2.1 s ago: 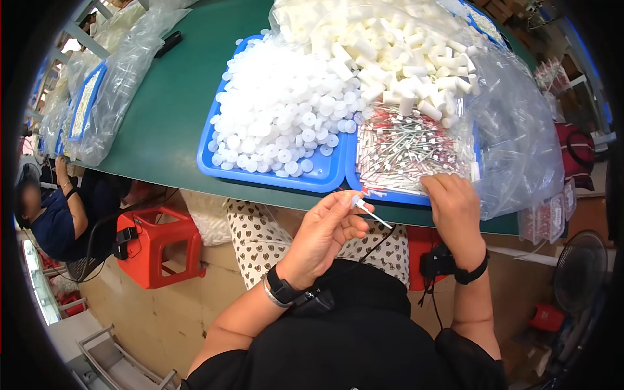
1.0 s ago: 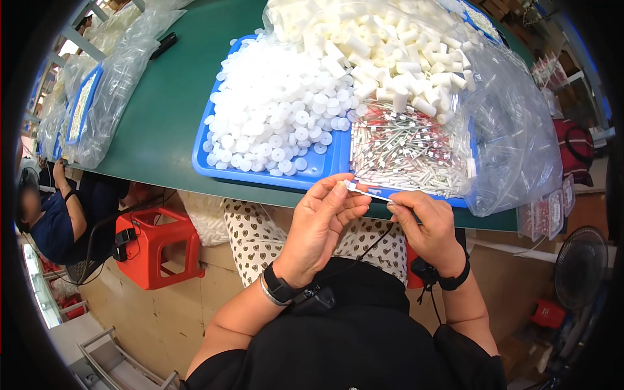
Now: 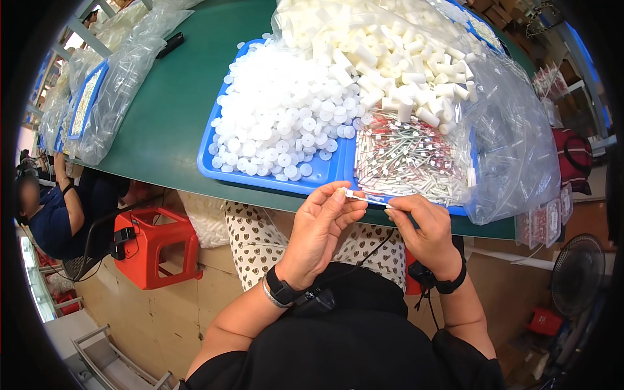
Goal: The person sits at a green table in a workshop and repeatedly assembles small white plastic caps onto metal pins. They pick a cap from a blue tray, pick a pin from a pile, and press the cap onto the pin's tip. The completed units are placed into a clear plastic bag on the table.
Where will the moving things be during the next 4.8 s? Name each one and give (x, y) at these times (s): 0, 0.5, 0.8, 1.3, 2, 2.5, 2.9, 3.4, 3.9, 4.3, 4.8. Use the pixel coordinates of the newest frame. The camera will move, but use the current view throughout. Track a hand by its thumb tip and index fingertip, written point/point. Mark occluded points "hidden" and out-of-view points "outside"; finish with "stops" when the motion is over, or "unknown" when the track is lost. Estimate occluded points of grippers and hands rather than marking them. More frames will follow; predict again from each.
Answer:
translucent white plastic cap: (345, 192) (368, 205) (357, 197) (354, 200) (360, 207) (367, 214) (368, 223) (351, 224) (342, 214) (337, 213) (341, 221)
metal pin with white head: (369, 200) (378, 210) (379, 207) (371, 213) (375, 226) (381, 234) (381, 239) (381, 246) (377, 225) (376, 218) (376, 218)
white foam cylinder: hidden hidden hidden (400, 108) (375, 215) (372, 231) (374, 237) (364, 233) (359, 219) stops
left hand: (338, 192)/(347, 183) (364, 210)/(372, 191) (353, 199)/(362, 183) (347, 197)/(361, 190) (351, 206)/(368, 198) (361, 211)/(376, 208) (373, 231)/(377, 209) (370, 226)/(374, 223) (358, 206)/(367, 214) (356, 208)/(363, 208) (362, 220)/(363, 211)
right hand: (392, 211)/(396, 205) (383, 214)/(382, 210) (388, 186)/(386, 176) (402, 114)/(409, 105) (382, 221)/(369, 201) (380, 227)/(375, 210) (384, 233)/(383, 228) (477, 151)/(477, 139) (436, 203)/(439, 193) (379, 233)/(383, 214) (373, 235)/(379, 216)

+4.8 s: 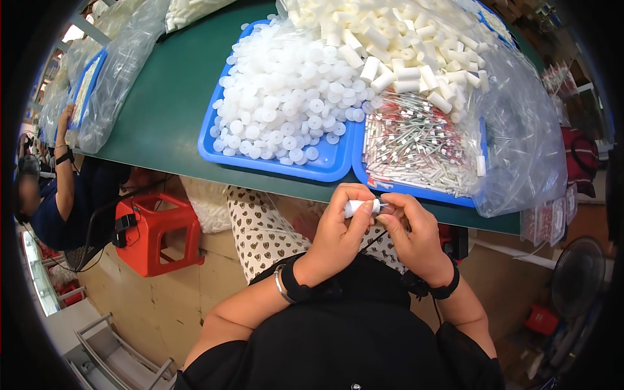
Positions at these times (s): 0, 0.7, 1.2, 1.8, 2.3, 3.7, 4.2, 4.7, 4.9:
translucent white plastic cap: (348, 209) (359, 208) (345, 213) (346, 204) (344, 204) (333, 226) hidden hidden hidden
white foam cylinder: (365, 207) (375, 212) (355, 215) (359, 209) (356, 209) (336, 233) hidden hidden hidden
left hand: (370, 208)/(370, 199) (355, 192)/(382, 179) (346, 198)/(376, 184) (334, 187)/(368, 177) (328, 190)/(365, 179) (322, 212)/(353, 211) (280, 200)/(289, 201) (316, 158)/(318, 149) (314, 158)/(315, 150)
right hand: (381, 223)/(388, 204) (367, 218)/(374, 203) (360, 222)/(360, 205) (350, 215)/(356, 199) (350, 217)/(353, 199) (337, 225)/(329, 234) (335, 231)/(341, 207) (403, 157)/(396, 148) (391, 152)/(388, 149)

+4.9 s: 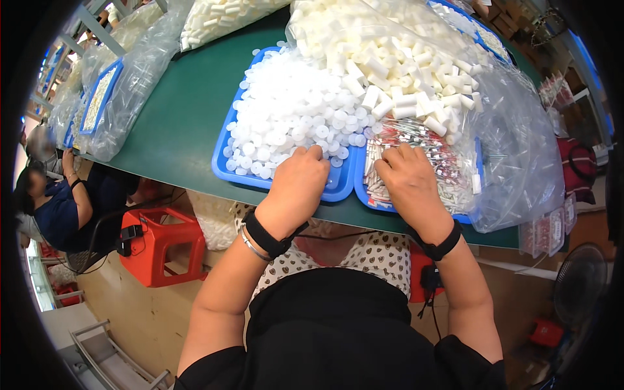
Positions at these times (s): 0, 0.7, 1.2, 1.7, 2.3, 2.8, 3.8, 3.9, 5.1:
translucent white plastic cap: hidden (347, 185) (354, 202) (360, 202) (357, 201) (363, 209) (359, 204) (359, 204) (358, 199)
metal pin with white head: hidden hidden (368, 201) (372, 204) (371, 207) (376, 213) (378, 217) (378, 217) (382, 208)
left hand: (320, 179)/(321, 171) (338, 175)/(353, 175) (342, 192)/(359, 190) (346, 195)/(360, 190) (346, 196)/(359, 189) (357, 206)/(366, 195) (349, 200)/(365, 196) (349, 200)/(365, 196) (350, 195)/(363, 188)
right hand: (390, 174)/(388, 171) (397, 156)/(399, 151) (385, 211)/(378, 201) (392, 216)/(383, 201) (387, 225)/(379, 211) (384, 217)/(384, 209) (438, 201)/(434, 196) (438, 202)/(434, 197) (406, 222)/(408, 212)

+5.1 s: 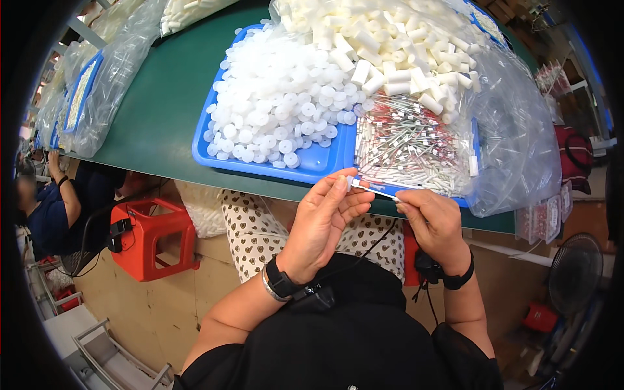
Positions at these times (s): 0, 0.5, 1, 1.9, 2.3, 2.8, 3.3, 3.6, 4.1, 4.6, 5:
translucent white plastic cap: (349, 181) (348, 183) (369, 196) (362, 185) (390, 188) (389, 195) (389, 202) (388, 206) (372, 202) (367, 201) (359, 199)
metal pin with white head: (374, 191) (371, 192) (377, 200) (379, 200) (401, 210) (385, 231) (401, 225) (400, 225) (399, 225) (396, 219) (388, 215)
white foam cylinder: hidden hidden hidden (450, 125) (422, 172) (403, 207) (394, 221) (399, 218) (385, 214) (381, 210) (374, 207)
left hand: (339, 178)/(354, 169) (338, 182)/(353, 172) (361, 197)/(374, 178) (352, 180)/(370, 177) (379, 190)/(398, 179) (382, 212)/(389, 202) (383, 201)/(394, 204) (395, 217)/(404, 199) (385, 201)/(389, 204) (383, 198)/(386, 201) (373, 196)/(378, 199)
right hand: (401, 206)/(403, 195) (395, 204)/(398, 198) (384, 197)/(373, 207) (462, 130)/(458, 117) (434, 176)/(423, 164) (407, 196)/(396, 195) (397, 211)/(395, 205) (410, 207)/(409, 204) (486, 160)/(482, 148) (487, 169)/(481, 152) (476, 163)/(476, 148)

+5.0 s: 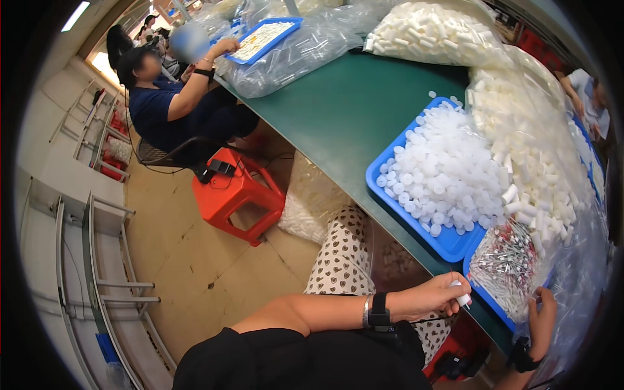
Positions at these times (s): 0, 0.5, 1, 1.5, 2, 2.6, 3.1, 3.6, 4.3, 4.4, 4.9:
translucent white plastic cap: (455, 284) (456, 285) (457, 285) (457, 286) (461, 279) (446, 278) (446, 296) (449, 288) (441, 285) stops
metal pin with white head: (467, 306) (469, 307) (468, 308) (468, 308) (478, 297) (471, 289) hidden hidden hidden hidden hidden
white foam cylinder: (461, 295) (462, 297) (463, 297) (463, 298) (470, 289) (458, 283) (456, 301) (457, 294) (444, 291) stops
clear plastic tube: hidden hidden hidden hidden (523, 304) (471, 292) hidden hidden hidden hidden hidden
left hand: (467, 287)/(467, 292) (469, 288)/(469, 293) (468, 287)/(467, 292) (469, 287)/(468, 293) (472, 280)/(475, 285) (460, 284)/(465, 279) (458, 307)/(477, 287) (456, 275)/(473, 278) (445, 268)/(466, 275) (444, 265)/(466, 272) (438, 266)/(456, 272)
right hand: (536, 301)/(542, 289) (548, 289)/(555, 273) (560, 291)/(564, 278) (558, 272)/(569, 254) (521, 307)/(531, 293) (466, 299)/(470, 287) (448, 306)/(454, 296) (452, 296)/(460, 287) (439, 290)/(449, 284) (440, 288)/(450, 282) (447, 288)/(435, 288)

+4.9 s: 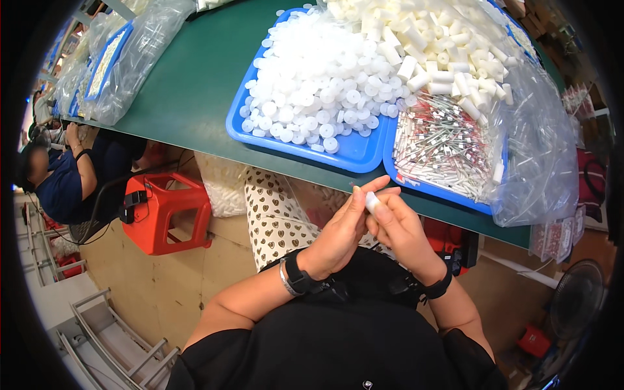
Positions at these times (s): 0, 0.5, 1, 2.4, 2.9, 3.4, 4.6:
translucent white plastic cap: (371, 198) (358, 208) (342, 219) hidden hidden hidden hidden
white foam cylinder: (374, 205) (362, 215) (349, 223) hidden hidden hidden hidden
translucent white plastic cap: hidden hidden hidden hidden (377, 118) (400, 173) (403, 182)
metal pin with white head: hidden hidden hidden hidden (467, 169) (448, 173) (421, 191)
left hand: (354, 185)/(385, 179) (350, 192)/(384, 195) (339, 208)/(356, 217) (385, 122)/(391, 107) (382, 131)/(379, 112) (391, 171)/(404, 159) (395, 179)/(406, 170)
right hand: (379, 204)/(368, 209) (365, 213)/(357, 220) (342, 229)/(352, 211) (453, 179)/(449, 172) (452, 172)/(458, 168) (424, 178)/(429, 173) (420, 199)/(424, 188)

